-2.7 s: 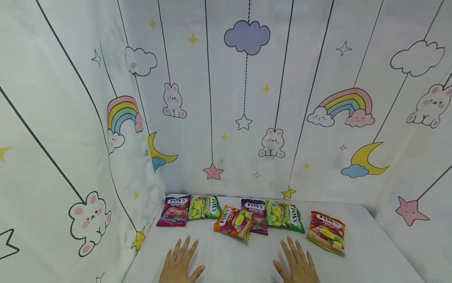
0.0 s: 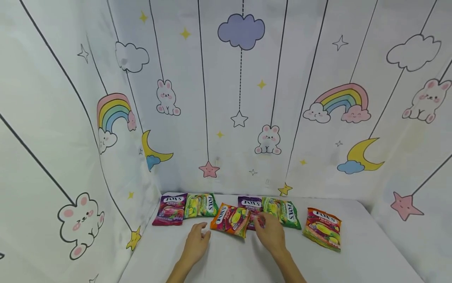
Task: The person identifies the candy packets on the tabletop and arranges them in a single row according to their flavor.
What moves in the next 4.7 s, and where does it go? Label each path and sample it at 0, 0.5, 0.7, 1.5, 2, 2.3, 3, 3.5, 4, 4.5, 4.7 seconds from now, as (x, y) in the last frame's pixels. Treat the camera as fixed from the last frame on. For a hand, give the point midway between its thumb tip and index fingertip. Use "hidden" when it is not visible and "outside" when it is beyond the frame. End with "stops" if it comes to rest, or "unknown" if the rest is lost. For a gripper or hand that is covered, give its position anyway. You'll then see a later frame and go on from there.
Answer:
left hand: (209, 229) (211, 227) (212, 227) (214, 226) (215, 224) (214, 223) (212, 221) (213, 220) (213, 220) stops

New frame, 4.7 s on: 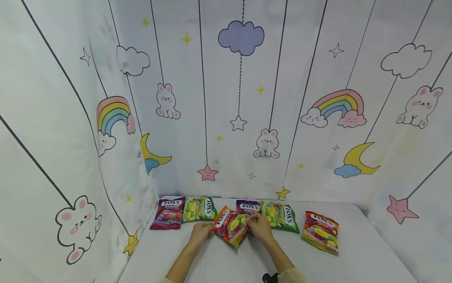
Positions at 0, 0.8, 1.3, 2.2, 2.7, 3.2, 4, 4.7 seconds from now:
orange Fox's fruit candy packet: (231, 226) (231, 228) (229, 228) (226, 225) (222, 226) (218, 227) (214, 227) (207, 230)
left hand: (214, 226) (214, 230) (212, 227) (209, 222) (205, 220) (201, 218) (197, 218) (192, 219)
right hand: (249, 221) (249, 223) (249, 225) (245, 225) (241, 228) (236, 231) (231, 235) (223, 242)

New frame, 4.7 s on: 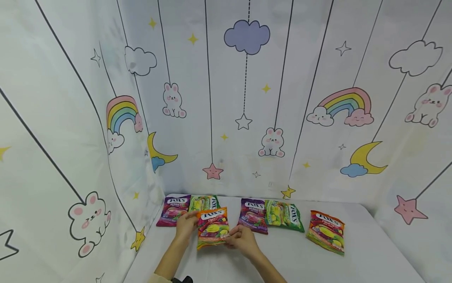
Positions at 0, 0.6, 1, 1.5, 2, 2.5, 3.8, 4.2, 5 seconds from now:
orange Fox's fruit candy packet: (213, 227) (206, 229) (200, 232) (192, 236) (182, 240) (174, 245) (167, 251) stops
left hand: (198, 216) (192, 216) (187, 217) (179, 219) (171, 221) (163, 225) (158, 229) stops
right hand: (228, 239) (220, 243) (215, 247) (205, 253) (194, 258) (184, 265) (178, 270) stops

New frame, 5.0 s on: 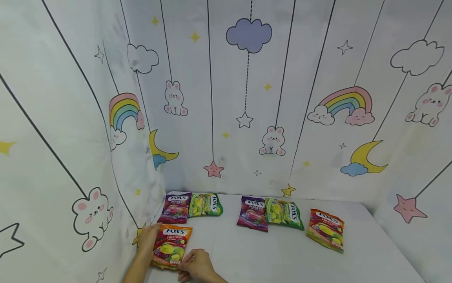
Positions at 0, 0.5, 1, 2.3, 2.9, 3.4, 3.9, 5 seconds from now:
left hand: (160, 226) (162, 221) (171, 212) (246, 203) (260, 205) (270, 208) unknown
right hand: (181, 266) (189, 261) (200, 250) (240, 218) (261, 215) (278, 215) (288, 215) (318, 220)

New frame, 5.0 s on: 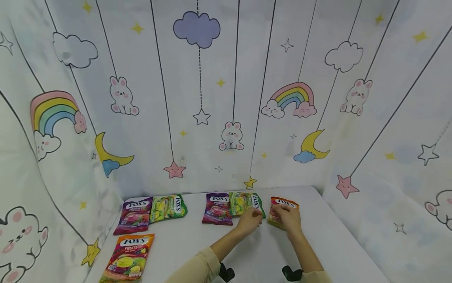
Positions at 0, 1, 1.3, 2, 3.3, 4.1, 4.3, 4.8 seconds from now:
left hand: (264, 217) (272, 225) (274, 226) (276, 224) (276, 224) (276, 224) (275, 224) (272, 222)
right hand: (276, 207) (295, 212) (301, 214) (303, 216) (299, 216) (300, 214) (300, 212) (296, 210)

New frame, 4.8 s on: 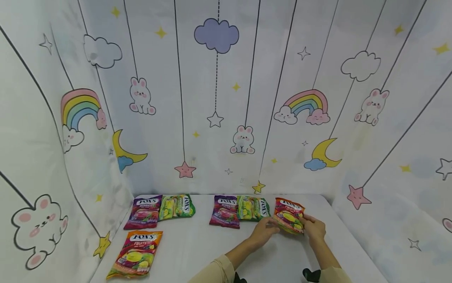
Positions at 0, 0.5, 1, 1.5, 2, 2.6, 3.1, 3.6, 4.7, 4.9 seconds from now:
orange Fox's fruit candy packet: (288, 215) (286, 213) (282, 210) (276, 210) (272, 209) (264, 207) (259, 208) (251, 208) (239, 208) (236, 209)
left hand: (280, 227) (277, 225) (271, 222) (265, 221) (259, 219) (249, 217) (242, 216) (233, 217) (219, 217) (216, 218)
right hand: (304, 217) (302, 214) (297, 212) (292, 210) (287, 208) (280, 207) (275, 207) (267, 206) (256, 205) (254, 206)

